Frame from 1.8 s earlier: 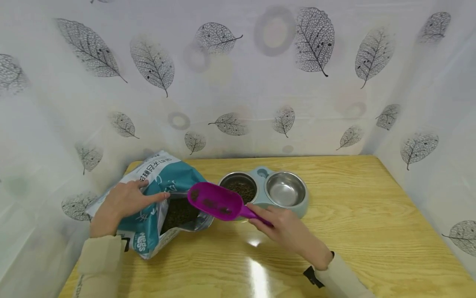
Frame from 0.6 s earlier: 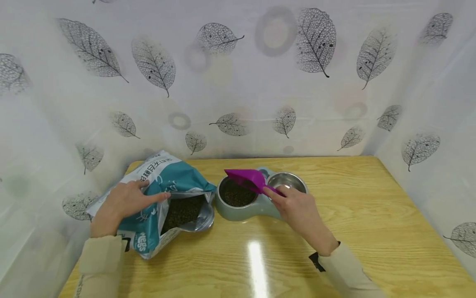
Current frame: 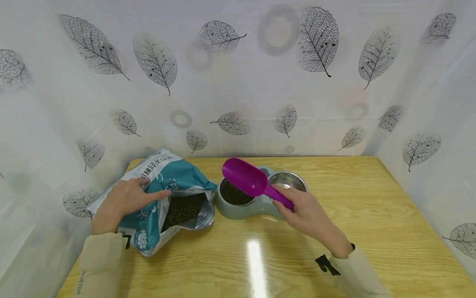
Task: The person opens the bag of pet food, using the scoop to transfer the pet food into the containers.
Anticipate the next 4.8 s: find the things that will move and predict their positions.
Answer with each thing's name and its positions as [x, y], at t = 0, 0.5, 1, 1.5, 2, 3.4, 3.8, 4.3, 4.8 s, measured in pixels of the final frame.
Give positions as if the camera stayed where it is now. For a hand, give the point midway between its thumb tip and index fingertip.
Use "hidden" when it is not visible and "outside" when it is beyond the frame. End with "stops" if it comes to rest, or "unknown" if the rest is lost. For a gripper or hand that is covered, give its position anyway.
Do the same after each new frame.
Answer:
purple plastic scoop: [250, 180] [222, 221] [211, 219] [203, 216] [211, 218] [228, 197] [277, 185] [301, 187] [303, 187]
right hand: [271, 198] [243, 226] [224, 219] [211, 215] [227, 226] [254, 212] [300, 202] [320, 201] [320, 200]

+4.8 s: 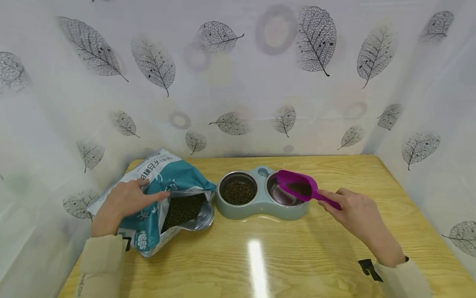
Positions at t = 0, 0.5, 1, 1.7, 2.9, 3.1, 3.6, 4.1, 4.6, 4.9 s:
purple plastic scoop: [302, 186] [303, 182] [303, 181] [242, 209] [200, 219] [202, 216] [206, 218] [205, 214] [207, 201] [218, 194]
right hand: [319, 199] [320, 198] [320, 195] [273, 227] [216, 215] [215, 215] [223, 225] [230, 226] [235, 218] [247, 212]

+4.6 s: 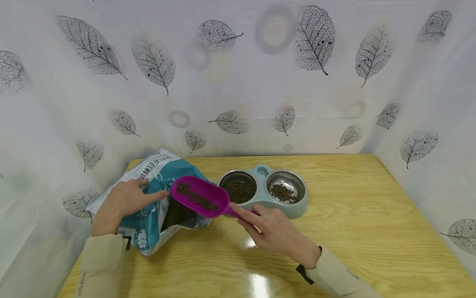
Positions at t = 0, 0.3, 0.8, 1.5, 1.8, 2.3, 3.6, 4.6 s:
purple plastic scoop: [206, 199] [217, 192] [264, 186] [295, 189] [296, 187] [297, 186] [303, 181] [213, 217]
right hand: [234, 216] [245, 210] [289, 202] [314, 203] [316, 204] [313, 202] [326, 203] [237, 235]

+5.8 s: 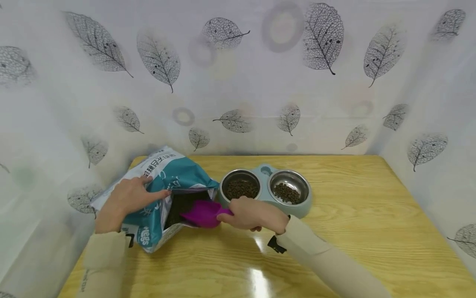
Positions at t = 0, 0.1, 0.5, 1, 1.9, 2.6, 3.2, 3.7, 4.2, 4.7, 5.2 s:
purple plastic scoop: [207, 214] [208, 215] [210, 216] [212, 217] [210, 210] [244, 188] [291, 182] [302, 179] [303, 176] [280, 186] [236, 215]
right hand: [227, 222] [230, 223] [233, 228] [238, 234] [238, 230] [266, 213] [312, 204] [321, 201] [324, 197] [300, 209] [260, 234]

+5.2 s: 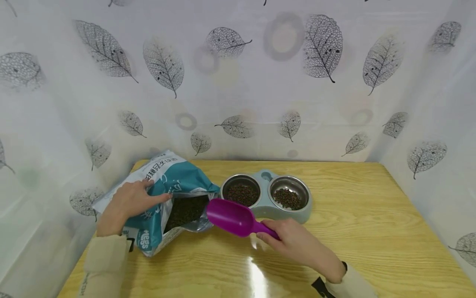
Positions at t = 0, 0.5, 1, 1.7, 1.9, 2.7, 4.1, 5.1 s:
purple plastic scoop: [236, 219] [217, 220] [207, 214] [208, 217] [212, 218] [207, 214] [266, 200] [298, 189]
right hand: [260, 238] [232, 239] [217, 229] [231, 229] [233, 232] [232, 229] [285, 215] [314, 210]

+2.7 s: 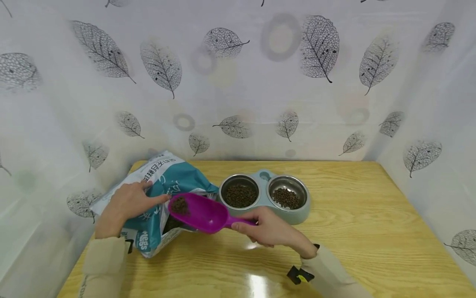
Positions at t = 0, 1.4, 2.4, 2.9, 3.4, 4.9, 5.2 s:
purple plastic scoop: [206, 214] [265, 200] [296, 189] [297, 186] [297, 188] [229, 227] [221, 227]
right hand: [231, 229] [283, 215] [312, 209] [311, 204] [317, 209] [252, 245] [243, 241]

